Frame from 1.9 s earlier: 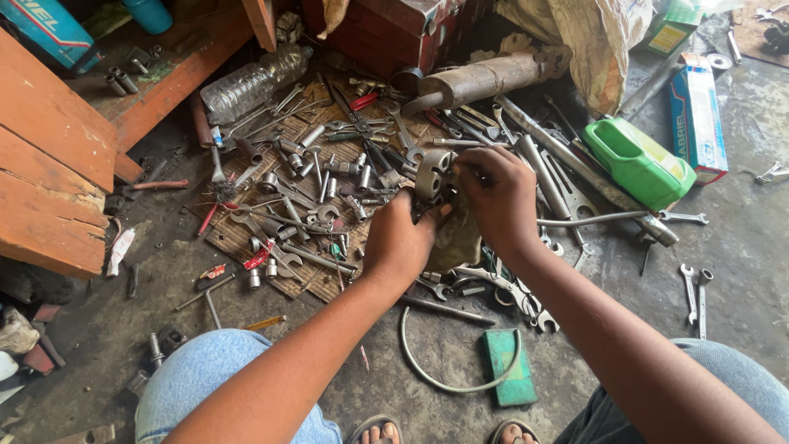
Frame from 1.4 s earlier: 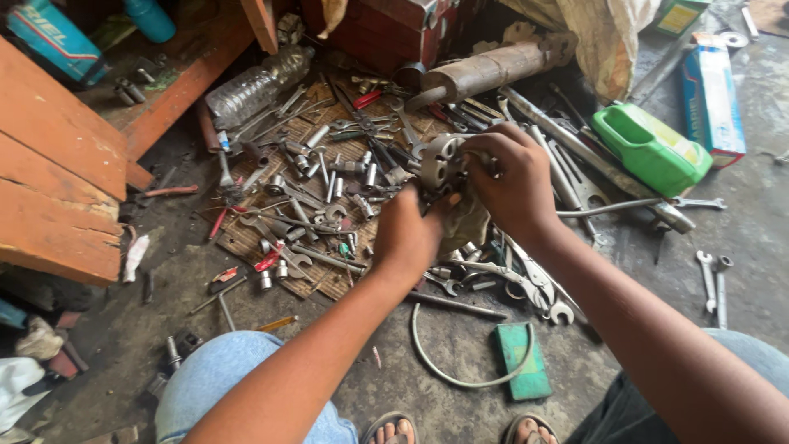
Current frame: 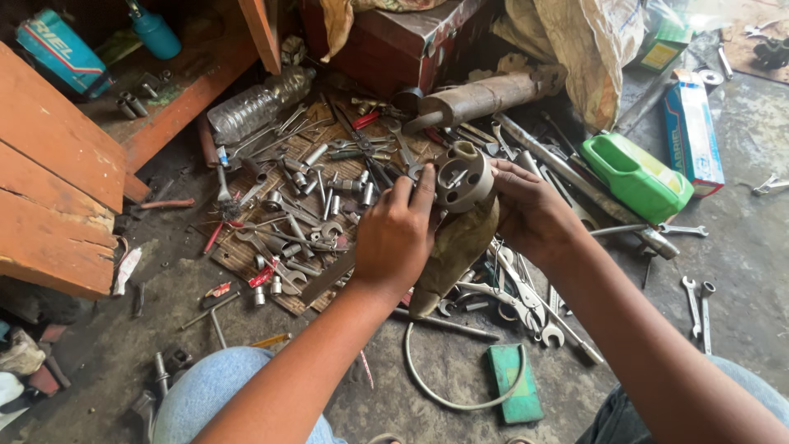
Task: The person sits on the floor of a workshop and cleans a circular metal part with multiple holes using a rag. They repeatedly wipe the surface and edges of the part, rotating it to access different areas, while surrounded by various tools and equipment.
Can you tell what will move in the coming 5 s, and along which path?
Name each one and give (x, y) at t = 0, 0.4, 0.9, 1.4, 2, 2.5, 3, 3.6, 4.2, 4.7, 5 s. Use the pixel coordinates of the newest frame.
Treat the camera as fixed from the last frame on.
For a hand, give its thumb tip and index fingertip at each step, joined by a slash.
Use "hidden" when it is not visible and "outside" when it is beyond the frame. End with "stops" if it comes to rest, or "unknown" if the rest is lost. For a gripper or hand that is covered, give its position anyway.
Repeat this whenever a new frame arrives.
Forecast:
round holed metal part with flat handle: (464, 180) (458, 179) (457, 194) (449, 192) (472, 185) (458, 194) (445, 185) (426, 156) (398, 138) (420, 154) (418, 155)
dirty olive rag: (456, 250) (466, 225) (466, 245) (488, 181) (539, 155) (467, 239) (474, 260) (457, 265) (508, 186) (532, 236) (523, 231)
left hand: (421, 208)/(427, 160) (458, 205)/(420, 152) (424, 204)/(431, 163) (458, 221)/(424, 167) (475, 218)/(440, 154) (472, 224)/(437, 214) (458, 211)/(435, 217) (421, 167)/(424, 219) (351, 136)/(376, 199) (374, 142)/(397, 207) (380, 149)/(395, 205)
right hand: (498, 168)/(480, 163) (498, 162)/(476, 162) (477, 174)/(487, 174) (538, 139)/(540, 152) (662, 79)/(648, 98) (476, 202)/(465, 166) (470, 181)/(463, 173) (444, 183)/(458, 191) (529, 147)/(531, 140) (536, 145)/(526, 154) (518, 161)/(533, 158)

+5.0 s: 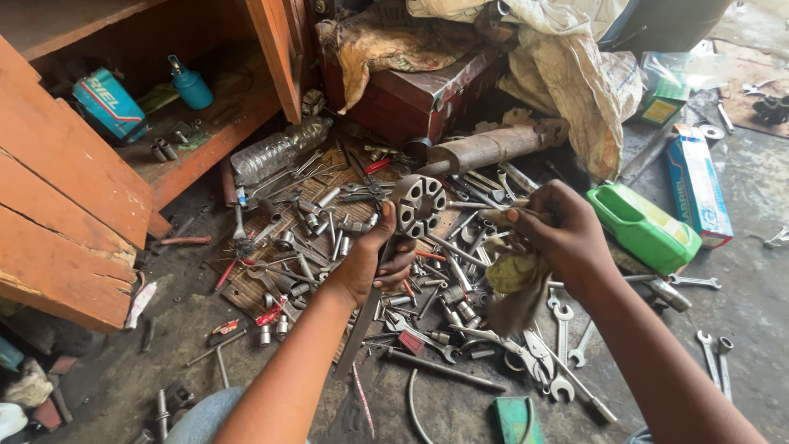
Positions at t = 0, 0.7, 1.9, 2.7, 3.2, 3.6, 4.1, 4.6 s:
round holed metal part with flat handle: (417, 207) (422, 218) (455, 227) stops
dirty olive rag: (518, 279) (484, 287) (471, 279) (475, 304) (477, 302) (470, 299) (467, 296) (465, 294)
left hand: (382, 203)/(396, 253) (386, 210)/(402, 263) (445, 231)/(450, 267) (443, 223)/(448, 272) (449, 225)/(451, 273) (448, 226)/(450, 274) (453, 231)/(465, 270) (454, 238)/(462, 271)
right hand: (510, 213)/(524, 211) (480, 223)/(482, 213) (478, 222)/(480, 219) (491, 231)/(491, 220) (488, 229)/(493, 221) (489, 230)/(492, 224) (482, 235)/(483, 228) (483, 236)/(482, 226)

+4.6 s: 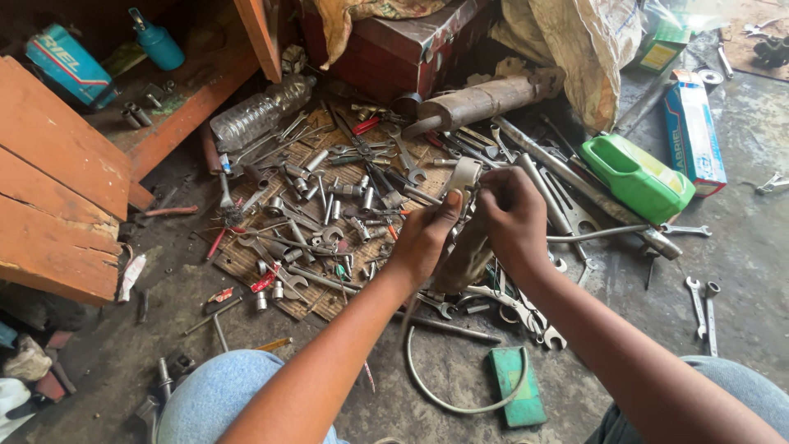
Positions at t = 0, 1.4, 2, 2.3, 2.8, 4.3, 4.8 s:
round holed metal part with flat handle: (464, 185) (453, 183) (469, 194) (456, 185) (478, 198) (484, 199) (488, 204)
dirty olive rag: (466, 253) (465, 241) (472, 248) (463, 248) (479, 255) (483, 257) (483, 271)
left hand: (456, 195)/(464, 230) (437, 189)/(458, 232) (465, 211)/(468, 226) (447, 199)/(471, 224) (480, 223)/(467, 241) (496, 232)/(468, 240) (506, 242)/(467, 241)
right hand: (485, 193)/(485, 183) (478, 197)/(476, 176) (488, 183)/(486, 182) (472, 195)/(474, 184) (495, 188)/(498, 185) (494, 197)/(493, 183) (505, 199)/(496, 180)

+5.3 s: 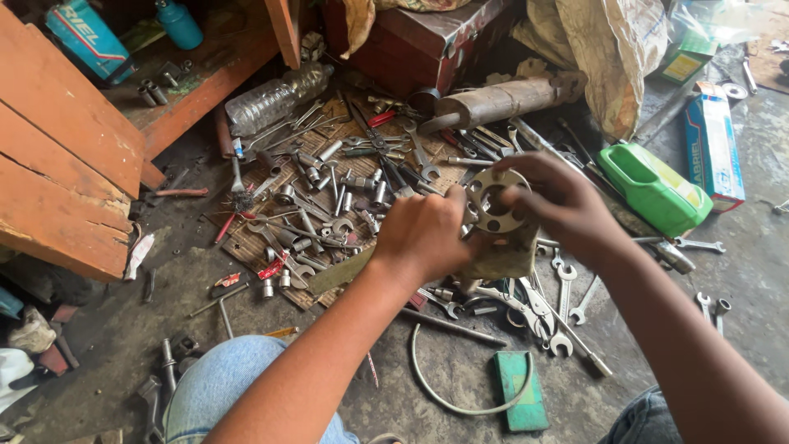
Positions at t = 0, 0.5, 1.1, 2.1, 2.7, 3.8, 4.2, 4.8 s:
round holed metal part with flat handle: (497, 201) (474, 226) (441, 194) (479, 175) (517, 180) (399, 169) (437, 186) (455, 198)
dirty olive rag: (503, 255) (502, 201) (502, 179) (565, 281) (452, 164) (612, 184) (574, 188) (564, 210)
left hand: (496, 239)/(454, 218) (454, 248)/(437, 240) (424, 211)/(403, 192) (458, 178)/(476, 220) (514, 216)/(485, 246) (329, 154)/(376, 231) (397, 173)/(430, 246) (417, 178)/(449, 249)
right hand: (513, 187)/(502, 169) (546, 176)/(558, 174) (585, 155)/(613, 155) (502, 194)/(516, 184) (547, 178)/(555, 169) (652, 157)/(644, 126) (585, 158)/(581, 139) (592, 157)/(589, 130)

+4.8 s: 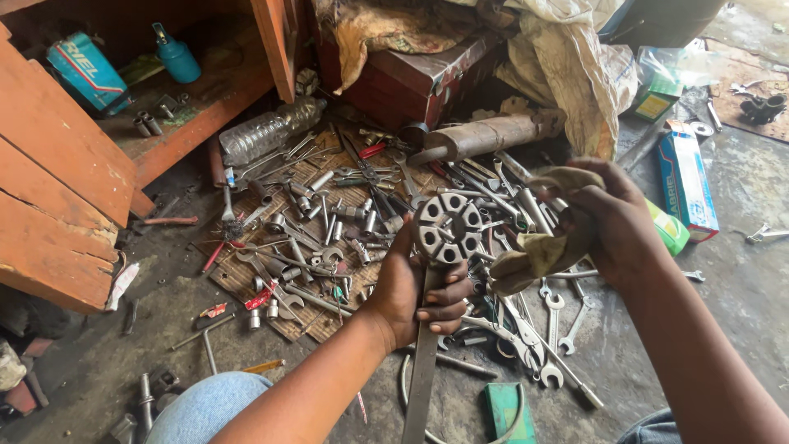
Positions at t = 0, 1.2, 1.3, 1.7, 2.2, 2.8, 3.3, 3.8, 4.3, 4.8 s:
dirty olive rag: (551, 241) (482, 294) (478, 300) (467, 293) (467, 288) (468, 290) (466, 282) (464, 273) (470, 300) (475, 262)
left hand: (409, 210)/(441, 280) (428, 229)/(444, 281) (430, 229)/(452, 268) (454, 226)/(463, 252) (469, 224)/(450, 262) (465, 223)/(441, 269) (458, 225)/(446, 272) (439, 218)/(446, 270) (467, 229)/(453, 273) (468, 230)/(463, 262)
right hand: (575, 190)/(571, 165) (461, 248)/(467, 236) (464, 247)/(464, 232) (479, 228)/(481, 214) (484, 220)/(480, 215) (473, 221)/(472, 222) (478, 220)/(482, 214) (469, 231)/(466, 214) (484, 220)/(480, 217) (478, 226)/(475, 220)

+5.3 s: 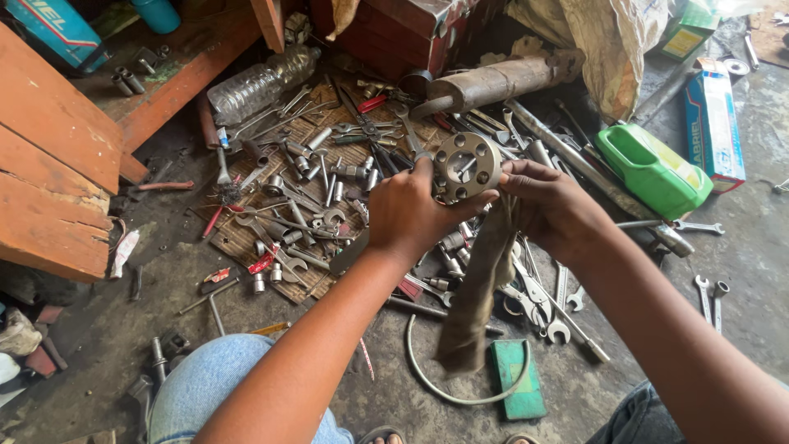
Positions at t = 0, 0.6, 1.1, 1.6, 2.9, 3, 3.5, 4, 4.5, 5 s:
round holed metal part with flat handle: (466, 168) (455, 160) (456, 160) (416, 186) (435, 192) (444, 185) (441, 181) (415, 170) (439, 175) (395, 159)
dirty olive rag: (481, 277) (469, 232) (465, 240) (442, 245) (454, 217) (454, 214) (463, 257) (436, 224) (462, 267) (472, 258)
left hand: (491, 201)/(432, 183) (486, 187)/(424, 187) (478, 192)/(425, 184) (438, 215)/(386, 212) (439, 201)/(423, 228) (434, 189)/(446, 207) (445, 176)/(442, 227) (380, 144)/(417, 194) (417, 166)/(433, 216) (349, 139)/(397, 197)
right hand: (507, 177)/(501, 171) (478, 179)/(494, 154) (498, 179)/(483, 162) (466, 181)/(461, 183) (515, 178)/(510, 165) (478, 216)/(480, 209) (455, 210)/(465, 231) (441, 236)/(451, 224) (442, 202)/(443, 193) (481, 188)/(464, 183)

